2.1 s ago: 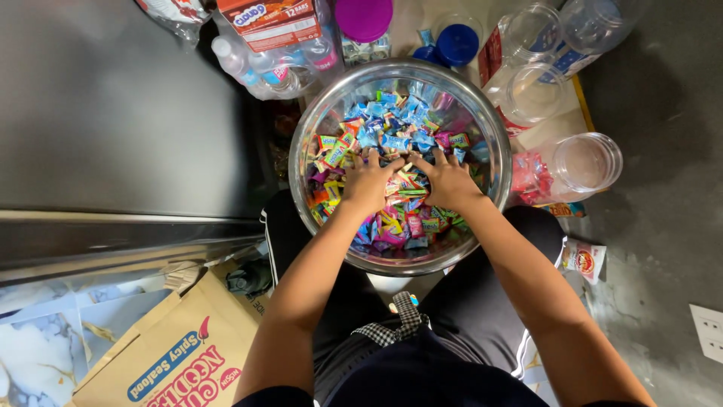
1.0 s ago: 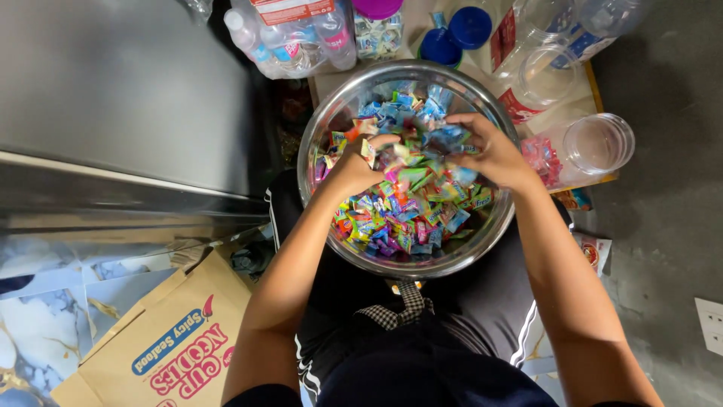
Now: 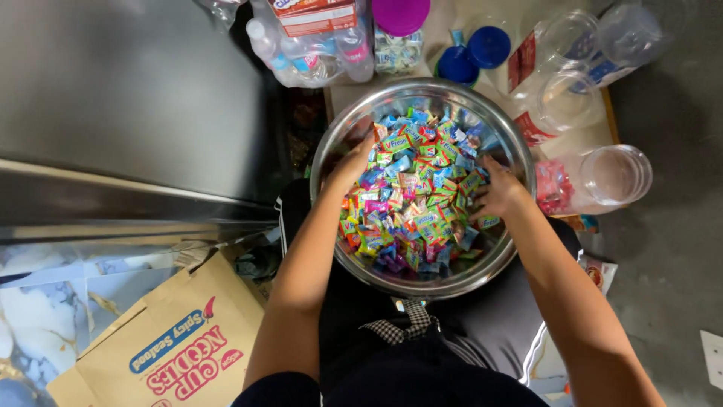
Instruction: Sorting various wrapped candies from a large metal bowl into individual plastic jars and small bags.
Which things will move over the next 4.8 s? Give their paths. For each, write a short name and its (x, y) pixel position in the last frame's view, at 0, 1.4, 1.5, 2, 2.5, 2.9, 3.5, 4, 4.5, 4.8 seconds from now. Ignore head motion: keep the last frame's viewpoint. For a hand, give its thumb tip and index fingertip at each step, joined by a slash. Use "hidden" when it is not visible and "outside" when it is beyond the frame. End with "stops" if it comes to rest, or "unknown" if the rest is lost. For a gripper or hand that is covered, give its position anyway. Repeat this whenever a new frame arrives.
left hand: (371, 134)/(370, 127) (385, 213)/(407, 199) (385, 204)/(403, 187) (377, 160)/(378, 156) (374, 159)/(383, 150) (379, 151)/(374, 148) (433, 167)/(426, 147) (436, 179)/(434, 175) (445, 187)/(454, 173) (443, 180)/(448, 172)
right hand: (484, 156)/(482, 166) (455, 206)/(452, 196) (460, 201)/(457, 190) (426, 187)/(417, 176) (409, 182)/(406, 172) (441, 171)/(443, 168) (494, 172)/(492, 164) (480, 191)/(479, 180) (472, 189)/(470, 178) (473, 185)/(471, 175)

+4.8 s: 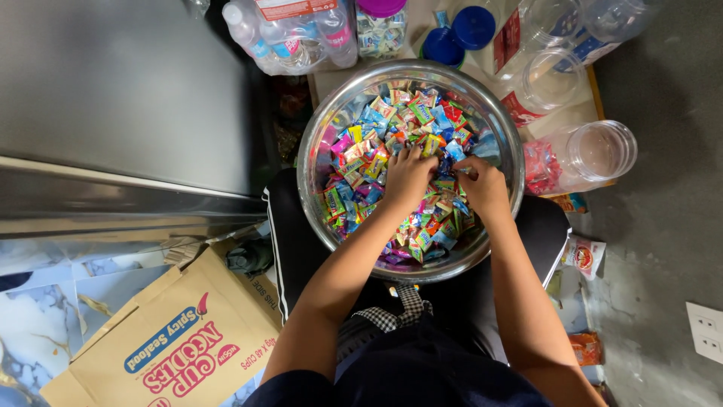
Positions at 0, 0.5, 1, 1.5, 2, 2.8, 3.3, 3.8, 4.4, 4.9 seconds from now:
handful of red candies: hidden hidden (428, 160) (370, 147) (369, 154) (311, 165) hidden hidden (462, 143) (602, 128)
handful of red candies: hidden hidden hidden hidden hidden hidden hidden (442, 176) (519, 173) (637, 149)
left hand: (430, 172)/(435, 163) (430, 168)/(430, 158) (428, 159)/(422, 158) (387, 144)/(386, 145) (379, 154)/(373, 157) (302, 143)/(303, 141) (326, 155)/(327, 155) (347, 146)/(342, 154) (478, 154)/(480, 145) (621, 133)/(628, 115)
right hand: (460, 176)/(457, 165) (470, 161)/(466, 151) (467, 173)/(462, 164) (433, 203)/(428, 169) (459, 163)/(455, 154) (353, 240)/(335, 204) (396, 191)/(395, 161) (440, 158)/(435, 148) (516, 170)/(527, 155) (668, 135)/(659, 129)

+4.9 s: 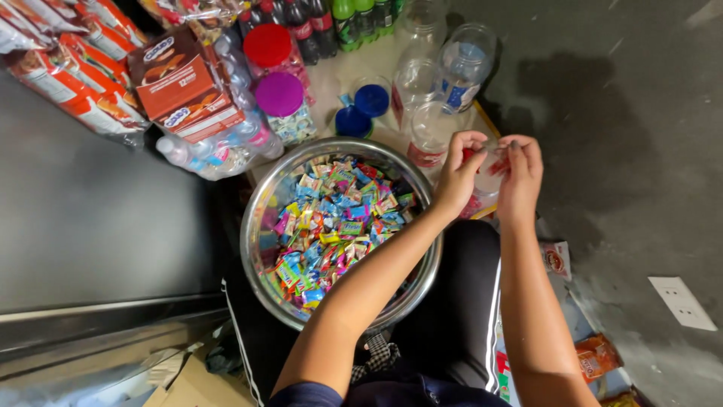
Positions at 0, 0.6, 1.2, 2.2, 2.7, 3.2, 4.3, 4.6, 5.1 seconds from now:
clear jar with red candies: (488, 175) (463, 161) (452, 163) (431, 144) (436, 137) stops
clear jar with blue label: (465, 68) (465, 68) (476, 78) (482, 172) (489, 171) stops
left hand: (485, 153)/(483, 138) (465, 186)/(473, 171) (461, 182)/(466, 171) (428, 163)/(441, 147) (364, 188)/(359, 170) (344, 247)/(344, 226) (346, 234)/(338, 233) (346, 239)/(345, 218) (339, 225)/(336, 225)
right hand: (516, 144)/(507, 142) (488, 82)/(487, 40) (488, 84)/(491, 80) (485, 192)/(493, 178) (441, 214)/(440, 199) (381, 255)/(374, 233) (372, 262)/(371, 257) (364, 272)/(368, 247) (383, 247)/(386, 244)

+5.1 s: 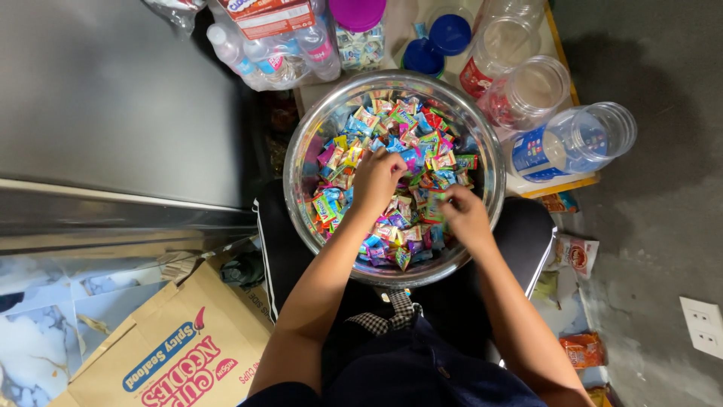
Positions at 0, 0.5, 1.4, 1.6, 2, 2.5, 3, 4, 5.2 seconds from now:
second bunch of green gum packets: (435, 206) (556, 196) hidden hidden hidden hidden hidden hidden hidden
fourth bunch of green gum packets: hidden hidden hidden hidden hidden hidden hidden (452, 207) (529, 203)
left hand: (402, 169)/(400, 167) (460, 142)/(479, 151) (637, 130)/(642, 111) (581, 177)/(607, 157) (568, 168)/(585, 165) (440, 186)/(443, 183) (428, 215)/(437, 211) (416, 200)/(417, 196) (463, 164)/(467, 173)
right hand: (440, 204)/(444, 201) (564, 187)/(560, 166) (690, 118)/(691, 113) (685, 133)/(683, 130) (642, 152)/(642, 149) (470, 220)/(463, 204) (457, 232)/(444, 217) (449, 210)/(452, 204) (539, 180)/(539, 179)

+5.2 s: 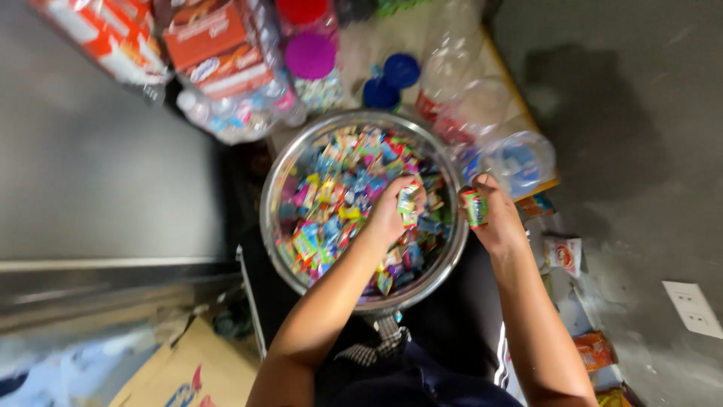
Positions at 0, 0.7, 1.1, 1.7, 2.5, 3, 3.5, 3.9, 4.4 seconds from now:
third bunch of green gum packets: (409, 205) (529, 149) hidden hidden hidden hidden hidden hidden hidden
fourth bunch of green gum packets: (474, 207) (573, 155) hidden hidden hidden hidden hidden hidden hidden
sixth bunch of green gum packets: hidden hidden hidden hidden hidden (419, 197) (415, 189) (410, 192) (404, 196)
left hand: (411, 181)/(417, 188) (538, 113)/(540, 115) (543, 119)/(550, 116) (398, 133)/(406, 133) (371, 213)/(373, 209) (372, 205)/(369, 204) (365, 192)/(363, 192) (391, 200)/(392, 190) (387, 194)/(384, 193)
right hand: (479, 185)/(477, 184) (601, 128)/(597, 125) (595, 128)/(583, 127) (483, 172)/(481, 170) (389, 195)/(393, 195) (424, 185)/(430, 184) (408, 192)/(413, 183) (400, 207)/(401, 199) (408, 196)/(409, 190)

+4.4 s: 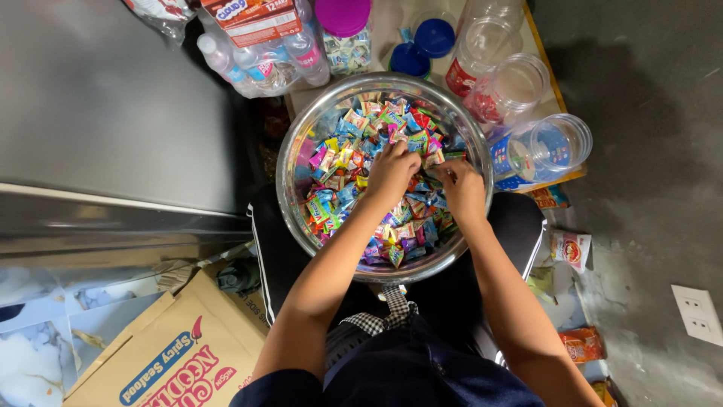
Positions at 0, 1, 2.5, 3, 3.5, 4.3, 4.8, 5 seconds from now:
fifth bunch of green gum packets: (416, 147) (456, 154) hidden hidden hidden hidden hidden hidden
sixth bunch of green gum packets: (436, 171) (523, 181) hidden hidden hidden hidden hidden hidden
green wrapped candies: hidden hidden hidden hidden hidden (452, 177) (430, 180) (432, 177)
left hand: (417, 167)/(414, 166) (460, 127)/(466, 129) (469, 105)/(476, 95) (412, 159)/(414, 152) (396, 175)/(403, 168) (399, 159)/(392, 164) (409, 173)/(416, 164) (412, 175)/(421, 169)
right hand: (441, 172)/(442, 166) (543, 151)/(530, 157) (545, 141)/(543, 140) (446, 182)/(445, 172) (434, 195)/(435, 187) (461, 168)/(468, 165) (425, 186)/(431, 175) (425, 187)/(430, 177)

